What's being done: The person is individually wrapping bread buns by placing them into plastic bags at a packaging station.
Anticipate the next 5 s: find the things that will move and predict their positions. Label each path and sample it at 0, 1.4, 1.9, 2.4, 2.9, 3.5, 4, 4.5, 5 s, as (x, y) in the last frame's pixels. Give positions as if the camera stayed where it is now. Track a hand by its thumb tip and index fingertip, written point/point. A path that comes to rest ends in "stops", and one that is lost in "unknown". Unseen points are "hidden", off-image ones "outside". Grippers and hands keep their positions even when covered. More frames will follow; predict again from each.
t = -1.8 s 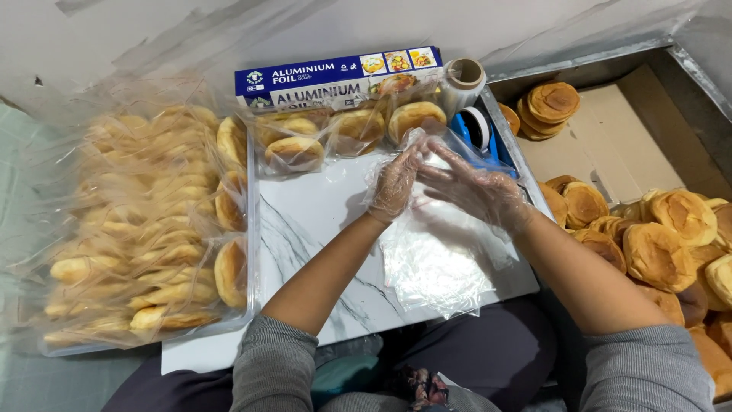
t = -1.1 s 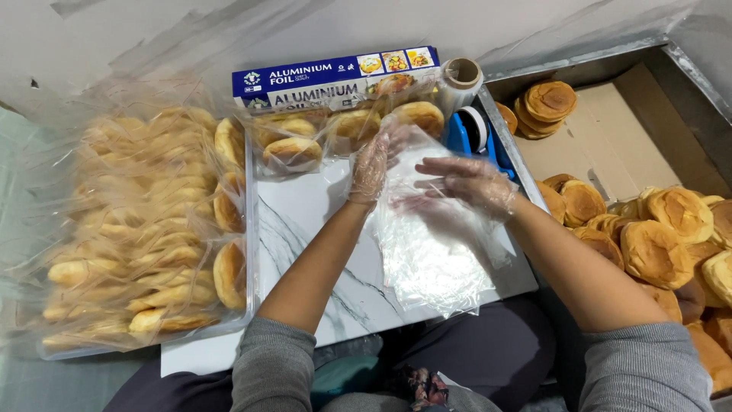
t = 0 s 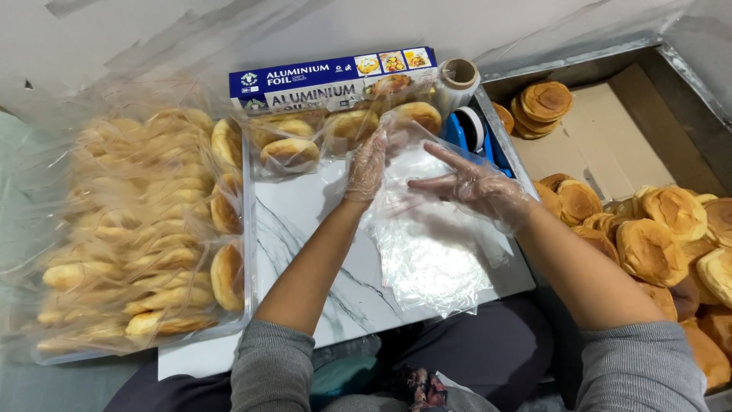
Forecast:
clear plastic bag: (421, 166) (415, 161) (409, 157) (405, 154) (405, 152) (400, 153) (403, 153) (408, 175) (415, 158)
round golden bun: (546, 201) (552, 200) (528, 100) (495, 149) (470, 131) (495, 119) (473, 145) (458, 154) (453, 150)
left hand: (385, 132)/(390, 122) (359, 129)/(366, 123) (351, 129)/(363, 122) (340, 135)/(348, 121) (357, 134)/(357, 116) (339, 135)/(351, 122) (345, 133)/(361, 125) (372, 144)/(384, 141) (383, 156)/(392, 125)
right hand: (467, 199)/(427, 147) (546, 200)/(539, 182) (537, 108)/(555, 79) (490, 141)/(505, 108) (474, 127)/(498, 109) (497, 126)/(524, 97) (482, 158)/(469, 152) (466, 171)/(452, 155) (455, 156)/(462, 125)

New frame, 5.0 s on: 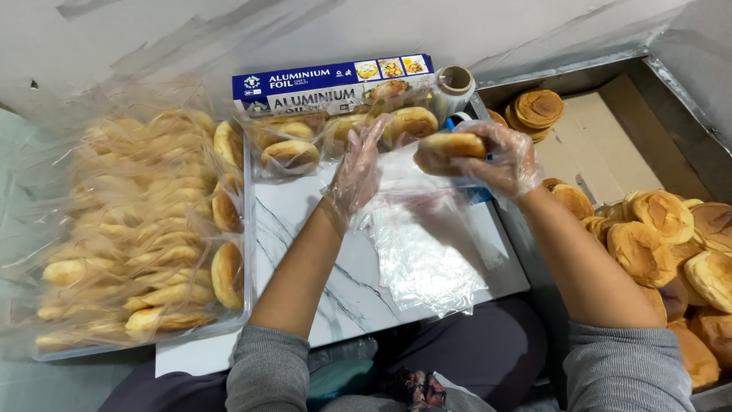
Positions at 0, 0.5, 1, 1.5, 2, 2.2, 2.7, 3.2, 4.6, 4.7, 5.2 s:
clear plastic bag: (414, 160) (427, 178) (426, 182) (418, 177) (425, 185) (424, 197) (419, 177) (412, 171) (372, 182) stops
round golden bun: (451, 152) (440, 164) (416, 177) (401, 174) (420, 191) (419, 205) (416, 178) (410, 180) (372, 191) stops
left hand: (383, 157)/(392, 128) (393, 148)/(402, 143) (406, 155)/(412, 156) (375, 142)/(412, 157) (369, 155)/(414, 165) (411, 174)/(418, 178) (381, 142)/(398, 144) (375, 138)/(391, 143) (326, 162)/(345, 166) stops
right hand: (453, 158)/(459, 128) (449, 153)/(465, 132) (438, 174)/(442, 152) (467, 140)/(435, 150) (452, 152)/(451, 156) (444, 166)/(441, 167) (450, 152)/(460, 143) (428, 187)/(427, 143) (378, 191)/(382, 179) (370, 185)/(373, 172) (392, 168)/(396, 155)

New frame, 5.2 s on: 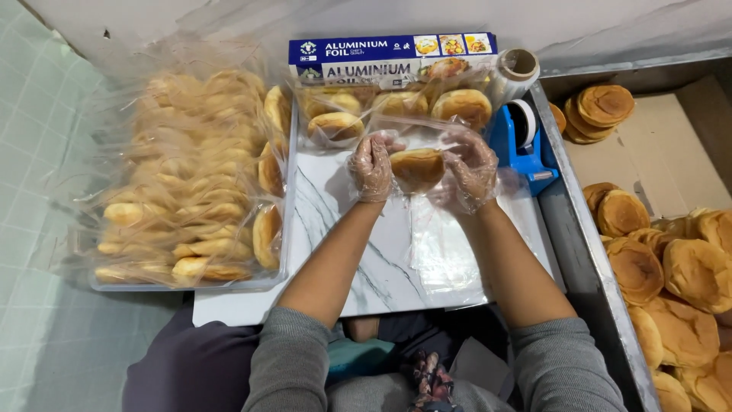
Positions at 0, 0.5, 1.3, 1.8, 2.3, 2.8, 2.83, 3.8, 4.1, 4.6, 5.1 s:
clear plastic bag: (417, 158) (424, 140) (418, 132) (418, 121) (401, 121) (409, 113) (411, 113) (406, 119) stops
round golden bun: (416, 168) (424, 152) (418, 141) (418, 129) (398, 131) (408, 122) stops
clear plastic bag: hidden hidden hidden hidden hidden hidden hidden (451, 205) (446, 179) (440, 169) (444, 164)
left hand: (376, 135)/(392, 143) (376, 128)/(387, 135) (425, 150)/(399, 121) (428, 142)/(408, 113) (397, 138)/(378, 121) (414, 123)/(381, 97) (415, 122)/(380, 93) (451, 202)/(451, 175) (446, 191)/(442, 174) (423, 169)/(415, 156) (430, 167)/(423, 166)
right hand: (441, 147)/(447, 134) (459, 99)/(458, 103) (438, 138)/(437, 120) (447, 131)/(454, 108) (464, 122)/(461, 117) (479, 189)/(474, 180) (478, 191)/(474, 181) (478, 194)/(467, 194) (460, 165)/(457, 160) (469, 138)/(469, 143) (457, 163)/(460, 161)

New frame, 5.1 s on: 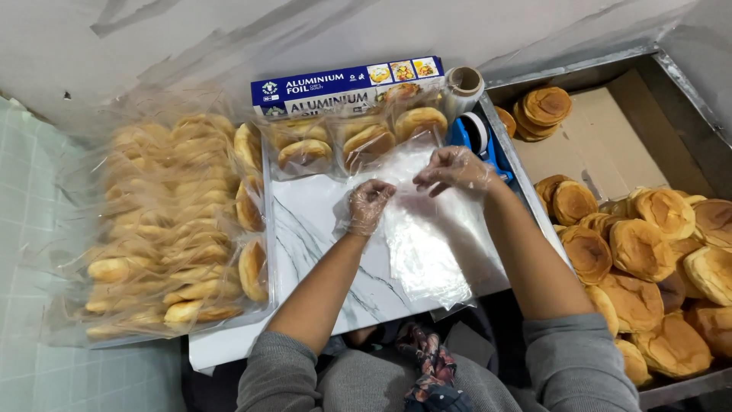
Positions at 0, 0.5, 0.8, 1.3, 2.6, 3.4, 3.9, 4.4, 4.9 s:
clear plastic bag: (412, 181) (419, 194) (422, 196) (421, 196) (422, 183) (428, 210) (433, 205) (429, 214) (429, 213)
left hand: (400, 184)/(393, 183) (413, 194)/(407, 185) (411, 201)/(404, 203) (409, 200)/(398, 180) (407, 199)/(377, 157) (423, 248)/(385, 170) (436, 237)/(417, 166) (380, 175)/(387, 153) (373, 206)/(383, 162)
right hand: (422, 181)/(425, 178) (442, 193)/(442, 183) (436, 205)/(425, 188) (452, 173)/(427, 162) (459, 184)/(438, 136) (414, 234)/(398, 205) (419, 239)/(418, 180) (410, 236)/(402, 203) (394, 239)/(383, 193)

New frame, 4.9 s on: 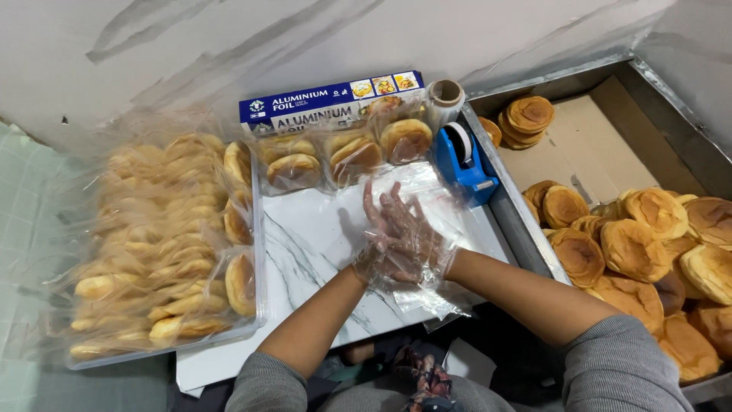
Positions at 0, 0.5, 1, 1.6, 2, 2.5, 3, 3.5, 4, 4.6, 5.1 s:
clear plastic bag: (412, 231) (410, 230) (387, 221) (377, 200) (375, 199) (375, 198) (373, 197) (350, 176) (333, 171) (354, 166) (354, 164)
round golden bun with browned top: (575, 256) (575, 256) (575, 256) (575, 256) (575, 256) (574, 249) (584, 251) (476, 120) (376, 157) (365, 168) (351, 169)
left hand: (356, 226)/(366, 184) (368, 229)/(370, 183) (355, 198)/(381, 180) (334, 228)/(342, 181) (314, 191)/(359, 168) (330, 190)/(343, 168) (337, 202)/(341, 171) (310, 185)/(332, 157) (300, 205)/(290, 155) (352, 212)/(298, 156) (356, 193)/(323, 156)
right hand: (378, 258)/(366, 214) (393, 281)/(371, 231) (401, 271)/(376, 234) (558, 176)/(556, 156) (549, 208)/(566, 183) (571, 266)/(554, 229) (577, 257)/(577, 233) (495, 123)/(498, 104) (390, 155)/(411, 137) (377, 159)/(376, 140) (356, 177)/(355, 146)

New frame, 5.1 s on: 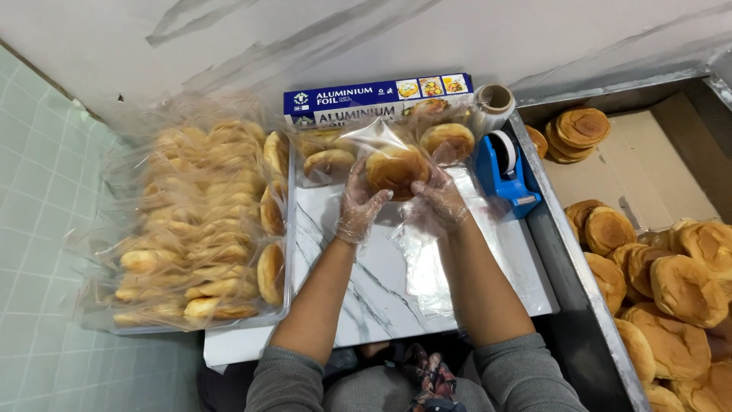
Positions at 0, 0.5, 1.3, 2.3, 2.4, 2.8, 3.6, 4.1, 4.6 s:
clear plastic bag: (395, 162) (408, 162) (408, 164) (403, 162) (401, 163) (403, 165) (393, 167) (371, 165) (402, 167)
round golden bun with browned top: (397, 172) (415, 153) (411, 155) (402, 158) (400, 159) (404, 160) (392, 167) (352, 158) (406, 167)
left hand: (392, 192)/(363, 151) (396, 193)/(376, 169) (410, 200)/(399, 190) (406, 195)/(384, 170) (402, 192)/(381, 170) (381, 193)/(362, 150) (397, 186)/(379, 165) (358, 177)/(351, 162) (371, 178)/(369, 159)
right hand: (398, 178)/(400, 145) (413, 166)/(431, 167) (406, 150)/(417, 125) (412, 173)/(410, 159) (407, 178)/(410, 164) (407, 167)/(409, 156) (411, 184)/(407, 174) (399, 205)/(395, 163) (414, 172)/(416, 152)

